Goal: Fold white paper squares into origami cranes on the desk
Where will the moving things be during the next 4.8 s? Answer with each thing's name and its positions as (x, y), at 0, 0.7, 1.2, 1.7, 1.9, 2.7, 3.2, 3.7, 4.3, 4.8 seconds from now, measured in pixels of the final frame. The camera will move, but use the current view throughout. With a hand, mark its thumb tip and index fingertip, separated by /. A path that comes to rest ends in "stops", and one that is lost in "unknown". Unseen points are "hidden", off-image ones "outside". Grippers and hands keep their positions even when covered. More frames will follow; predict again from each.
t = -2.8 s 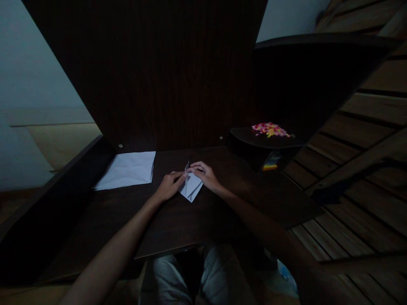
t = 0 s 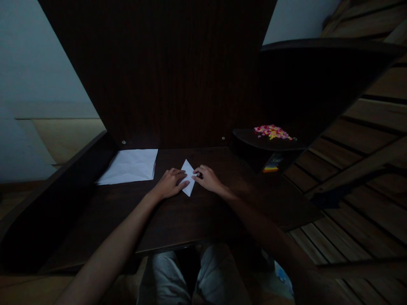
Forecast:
left hand: (188, 183)/(189, 177) (190, 196)/(190, 177) (182, 180)/(186, 175) (175, 181)/(182, 175) (176, 179)/(182, 175) (184, 180)/(185, 178) (188, 185)/(187, 176) (188, 192)/(187, 174) (189, 189)/(189, 173) (190, 182)/(189, 171)
right hand: (193, 177)/(193, 175) (192, 178)/(191, 178) (190, 185)/(187, 180) (191, 185)/(184, 176) stops

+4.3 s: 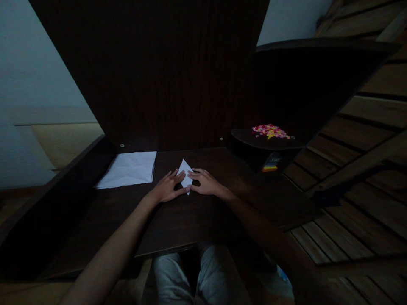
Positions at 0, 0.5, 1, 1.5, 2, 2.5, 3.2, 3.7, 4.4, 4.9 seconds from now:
left hand: (189, 190)/(188, 174) (189, 183)/(189, 173) (187, 178)/(188, 173) (176, 182)/(179, 182) (179, 189)/(180, 178) (178, 190)/(182, 179) (177, 184)/(180, 179) (178, 184)/(180, 180) (177, 184)/(180, 180) (180, 181)/(181, 179)
right hand: (188, 187)/(185, 176) (188, 187)/(184, 176) (188, 187)/(184, 176) (188, 187)/(185, 177) (187, 184)/(186, 171) (193, 175)/(190, 174) (195, 186)/(193, 179) stops

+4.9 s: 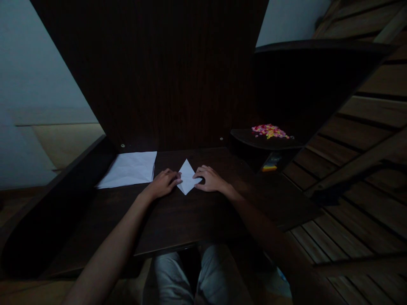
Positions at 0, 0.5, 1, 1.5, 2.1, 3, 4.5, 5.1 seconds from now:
left hand: (181, 180)/(182, 179) (176, 184)/(180, 180) (179, 180)/(181, 179) (179, 176)/(180, 175) (179, 176)/(181, 171) (179, 174)/(180, 169) (182, 182)/(182, 167) (177, 175)/(180, 173)
right hand: (195, 187)/(193, 180) (195, 187)/(193, 180) (195, 186)/(192, 179) (193, 178)/(192, 174) (194, 174)/(193, 173) (192, 174)/(193, 163) (186, 183)/(185, 178) (185, 184)/(185, 177)

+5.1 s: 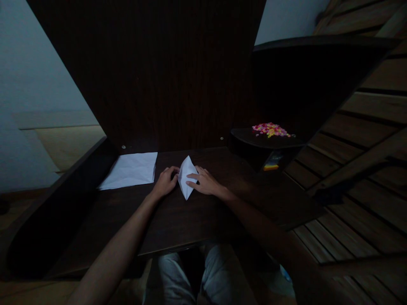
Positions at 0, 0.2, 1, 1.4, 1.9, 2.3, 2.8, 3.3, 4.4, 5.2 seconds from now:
left hand: (178, 175)/(181, 173) (178, 176)/(181, 173) (183, 179)/(184, 180) (185, 183)/(187, 180) (188, 187)/(187, 180) (187, 183)/(187, 180) (190, 191)/(187, 180) (190, 192)/(188, 181) (193, 194)/(193, 180) (192, 193)/(192, 180)
right hand: (186, 184)/(186, 177) (187, 184)/(186, 178) (187, 183)/(187, 176) (196, 184)/(188, 173) (196, 182)/(194, 159) (193, 182)/(192, 161) (193, 180)/(193, 161) (194, 179)/(194, 164) (201, 165)/(197, 162) (194, 177)/(193, 174)

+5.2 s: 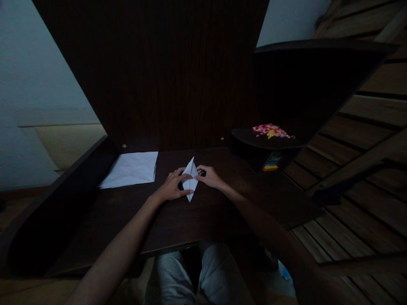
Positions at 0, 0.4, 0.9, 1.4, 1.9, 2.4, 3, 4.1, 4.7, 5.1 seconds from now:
folded white origami paper: (191, 179) (190, 180) (191, 180) (191, 180) (190, 181) (190, 182) (188, 177) (188, 178) (193, 191) (193, 190)
left hand: (192, 192)/(192, 179) (193, 192)/(194, 181) (193, 193)/(196, 181) (193, 193)/(195, 182) (192, 193)/(193, 177) (192, 193)/(193, 179) (189, 181)/(188, 170) (187, 171)/(184, 167) (194, 185)/(192, 176) (195, 189)/(195, 183)
right hand: (195, 177)/(193, 173) (193, 173)/(193, 171) (197, 167)/(192, 163) (199, 170)/(194, 163) (193, 174)/(192, 172) (190, 175)/(188, 175) (193, 172)/(192, 172) (191, 175)/(191, 173) (190, 174)/(194, 176) (192, 170)/(194, 172)

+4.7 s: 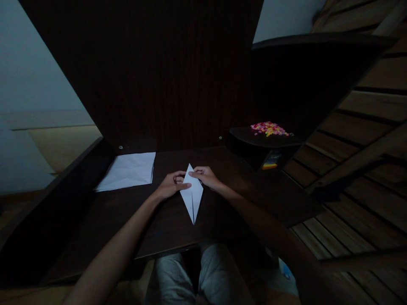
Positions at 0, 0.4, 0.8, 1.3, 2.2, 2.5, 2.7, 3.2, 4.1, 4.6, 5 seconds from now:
folded white origami paper: (191, 191) (192, 190) (190, 196) (184, 176) (181, 171) (181, 172) (185, 173) (186, 177) (188, 183) stops
left hand: (192, 185)/(190, 176) (194, 190)/(193, 183) (193, 196)/(194, 186) (186, 175)/(182, 170) (179, 167)/(175, 170) (178, 167)/(173, 170) (181, 170)/(175, 173) (180, 172)/(176, 167) (182, 180)/(186, 176) (182, 180)/(187, 175) (181, 183)/(186, 182)
right hand: (188, 174)/(192, 177) (190, 171)/(192, 173) (192, 168)/(193, 171) (187, 176)/(189, 177) (189, 175)/(190, 173) (189, 175)/(190, 175) (192, 173)/(191, 169) (193, 175)/(189, 170) (190, 180)/(188, 177) (192, 178)/(189, 179) (194, 179)/(190, 181)

